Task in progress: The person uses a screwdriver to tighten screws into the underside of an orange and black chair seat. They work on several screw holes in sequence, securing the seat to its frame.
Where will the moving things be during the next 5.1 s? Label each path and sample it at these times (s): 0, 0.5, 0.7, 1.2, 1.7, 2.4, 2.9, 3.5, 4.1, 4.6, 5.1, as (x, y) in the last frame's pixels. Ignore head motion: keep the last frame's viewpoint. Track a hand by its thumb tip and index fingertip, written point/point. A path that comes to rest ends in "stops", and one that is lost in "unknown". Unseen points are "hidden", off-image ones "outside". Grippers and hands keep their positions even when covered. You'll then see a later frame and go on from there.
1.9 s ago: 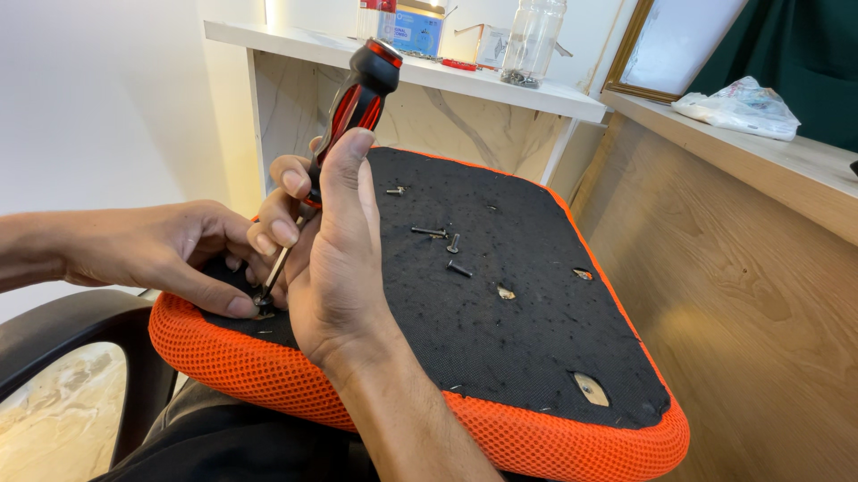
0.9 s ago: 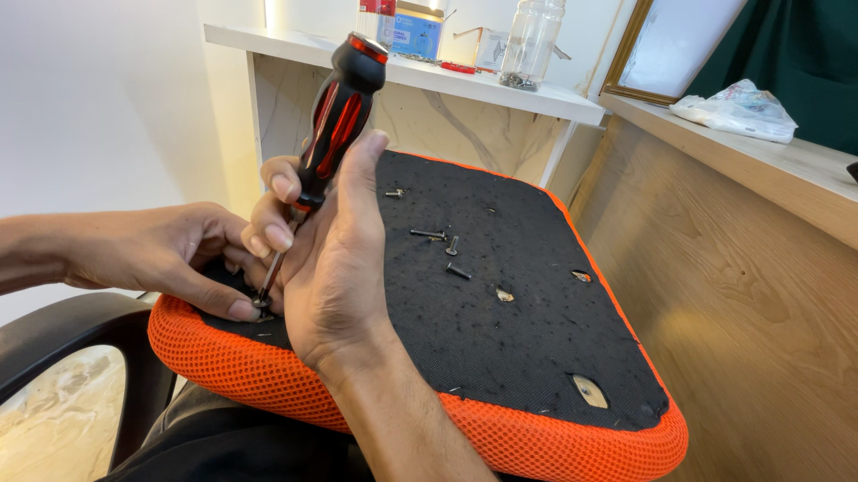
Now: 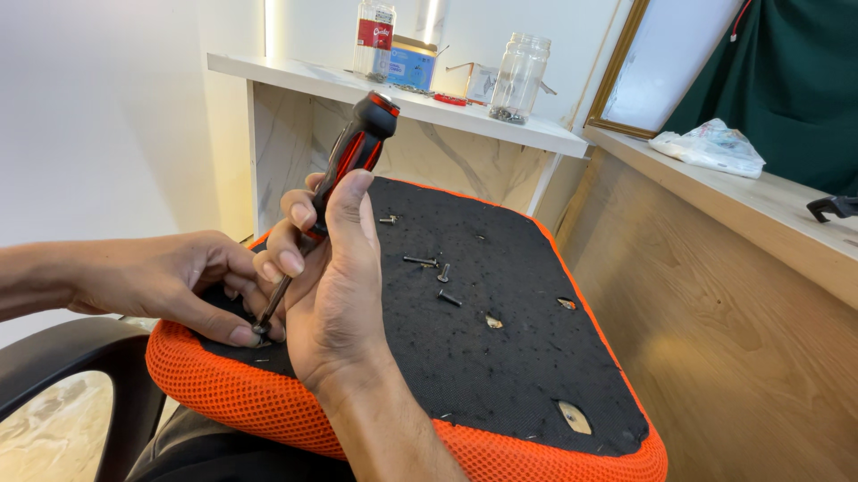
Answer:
red and black screwdriver: (335, 187) (311, 190) (303, 184) (314, 186) (293, 186) (300, 181) (301, 186) (310, 197) (388, 221) (496, 233) (458, 250)
short dark screw: (259, 331) (263, 331) (263, 330) (264, 331) (262, 333) (265, 330) (270, 334) (268, 343) (294, 338) (330, 316) (362, 295)
left hand: (252, 344)/(261, 329) (249, 343)/(250, 333) (253, 345)/(241, 334) (255, 349)/(257, 350) (254, 346)/(242, 329) (249, 338)/(244, 327) (257, 343)/(247, 334) (257, 347)/(246, 340) (283, 342)/(299, 334) (356, 324)/(362, 310) (398, 308)/(400, 268)
right hand: (376, 180)/(317, 193) (380, 163)/(278, 186) (345, 171)/(282, 177) (376, 166)/(284, 194) (350, 175)/(284, 192) (371, 163)/(282, 201) (366, 158)/(272, 187) (353, 181)/(273, 202) (422, 203)/(373, 198) (525, 210)/(473, 223) (456, 229)/(442, 266)

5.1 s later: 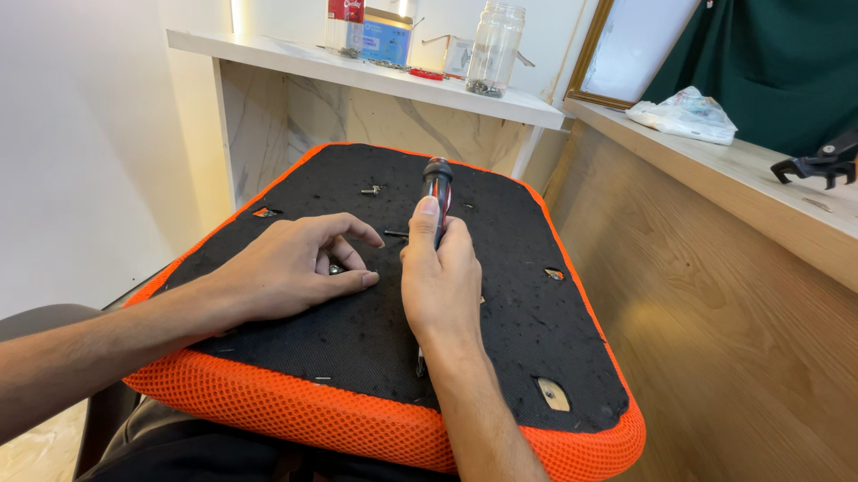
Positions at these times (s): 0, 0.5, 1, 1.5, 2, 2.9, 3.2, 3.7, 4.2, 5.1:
red and black screwdriver: (433, 221) (432, 226) (444, 206) (474, 237) (470, 233) (440, 214) (411, 137) (376, 149) (355, 136) (368, 148)
short dark screw: (335, 269) (351, 274) (366, 279) (366, 279) (366, 279) (366, 279) (366, 279) hidden hidden hidden
long dark screw: (397, 233) (397, 233) (397, 233) (399, 245) (401, 258) stops
left hand: (375, 282)/(376, 243) (376, 280)/(382, 247) (349, 241)/(326, 183) (410, 233)/(407, 214) (396, 231)/(411, 197) (271, 281)/(319, 265) (291, 280)/(333, 261) (301, 279)/(330, 259) (304, 281)/(326, 260) (307, 284)/(332, 258)
right hand: (429, 199)/(419, 238) (435, 201)/(417, 233) (452, 190)/(427, 211) (496, 207)/(464, 220) (485, 212)/(462, 218) (451, 201)/(431, 195) (398, 133)/(408, 123) (355, 152)/(365, 148) (356, 140)/(346, 135) (390, 133)/(362, 150)

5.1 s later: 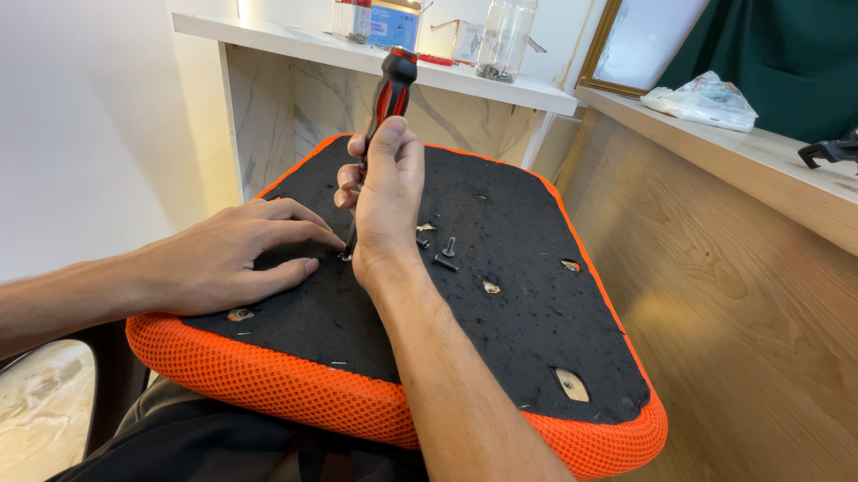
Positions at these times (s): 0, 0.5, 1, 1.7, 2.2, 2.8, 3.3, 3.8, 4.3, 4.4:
red and black screwdriver: (379, 131) (380, 133) (382, 131) (386, 133) (388, 138) (385, 136) (397, 141) (374, 131) (383, 133) (405, 148)
left hand: (318, 272)/(342, 246) (314, 270)/(338, 248) (313, 269)/(339, 248) (312, 271)/(337, 250) (314, 271)/(338, 249) (314, 272)/(339, 249) (315, 272)/(340, 250) (316, 273)/(339, 250) (314, 272)/(340, 241) (315, 271)/(338, 229)
right hand: (403, 115)/(373, 134) (419, 117)/(362, 126) (408, 115)/(374, 134) (422, 114)/(367, 129) (431, 121)/(373, 133) (428, 119)/(363, 130) (413, 115)/(385, 135) (377, 106)/(359, 128) (374, 115)/(369, 131) (400, 123)/(379, 139)

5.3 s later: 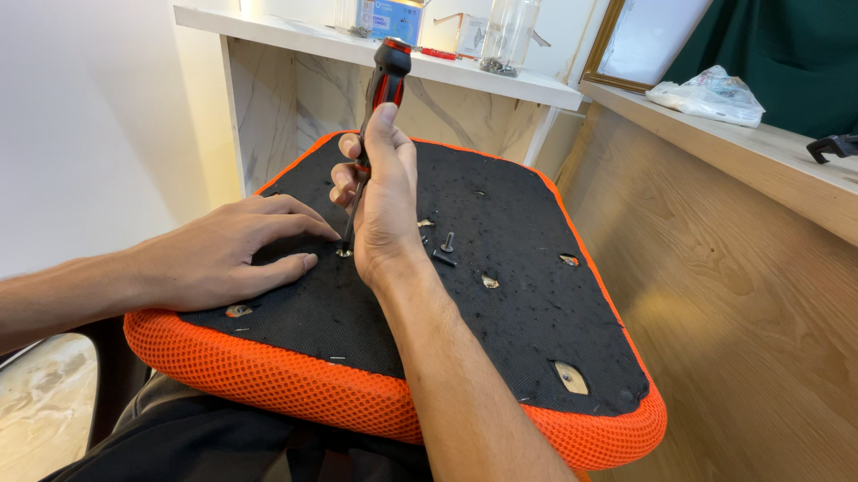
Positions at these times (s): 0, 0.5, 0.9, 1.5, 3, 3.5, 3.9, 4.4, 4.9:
red and black screwdriver: (375, 126) (371, 128) (386, 134) (397, 140) (402, 141) (412, 150) (414, 151) stops
left hand: (312, 267)/(333, 237) (315, 267)/(335, 239) (315, 267)/(337, 239) (313, 268)/(338, 247) (314, 268)/(339, 248) (315, 267)/(340, 247) (312, 266)/(342, 248) (305, 266)/(340, 246) (314, 269)/(346, 253)
right hand: (395, 108)/(363, 134) (407, 110)/(347, 121) (428, 109)/(362, 125) (442, 121)/(381, 125) (450, 120)/(389, 129) (466, 128)/(409, 139) (453, 122)/(411, 142) (465, 129)/(415, 130) (460, 119)/(411, 131)

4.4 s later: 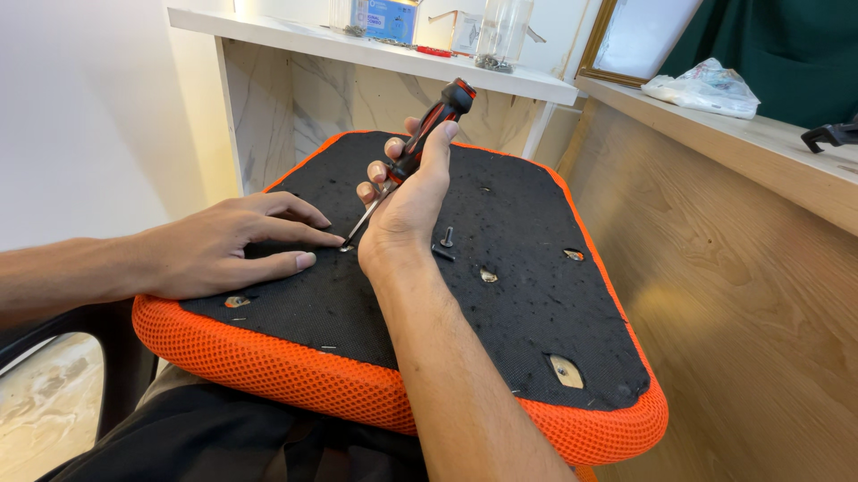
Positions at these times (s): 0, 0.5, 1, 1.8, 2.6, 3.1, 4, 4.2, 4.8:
red and black screwdriver: (417, 150) (414, 147) (403, 147) (406, 149) (407, 145) (402, 142) (415, 151) (414, 150) (369, 130)
right hand: (460, 121)/(410, 124) (454, 111)/(406, 125) (433, 111)/(405, 111) (440, 119)/(412, 108) (450, 118)/(414, 100) (439, 113)/(407, 94) (452, 123)/(419, 112) (448, 120)/(420, 115) (398, 106)/(344, 121)

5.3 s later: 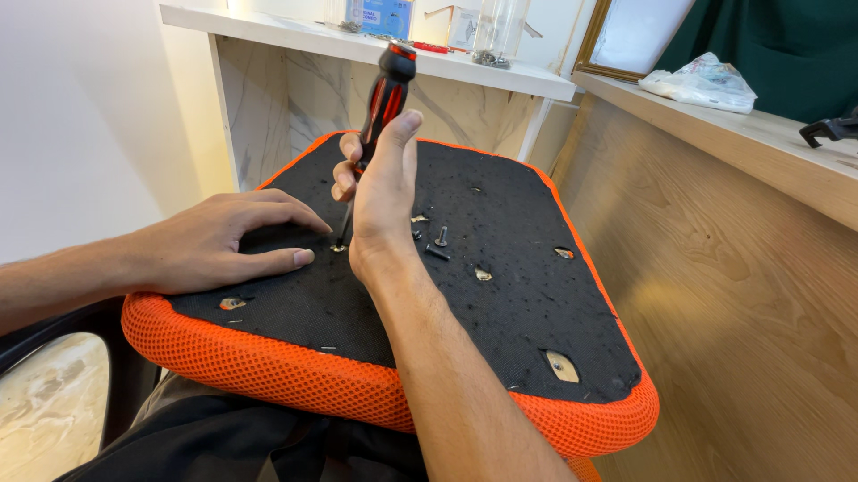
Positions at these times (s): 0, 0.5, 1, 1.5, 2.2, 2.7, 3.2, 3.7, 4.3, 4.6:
red and black screwdriver: (374, 130) (389, 133) (385, 129) (400, 138) (401, 139) (398, 137) (382, 131) stops
left hand: (308, 262)/(328, 231) (310, 273)/(333, 218) (307, 273)/(332, 221) (325, 264)/(335, 218) stops
right hand: (421, 107)/(363, 120) (413, 106)/(383, 126) (433, 107)/(365, 123) (452, 116)/(388, 127) (455, 117)/(384, 124) (442, 114)/(390, 137) (437, 110)/(368, 125) (444, 115)/(372, 123) (442, 108)/(370, 121) (440, 107)/(378, 126)

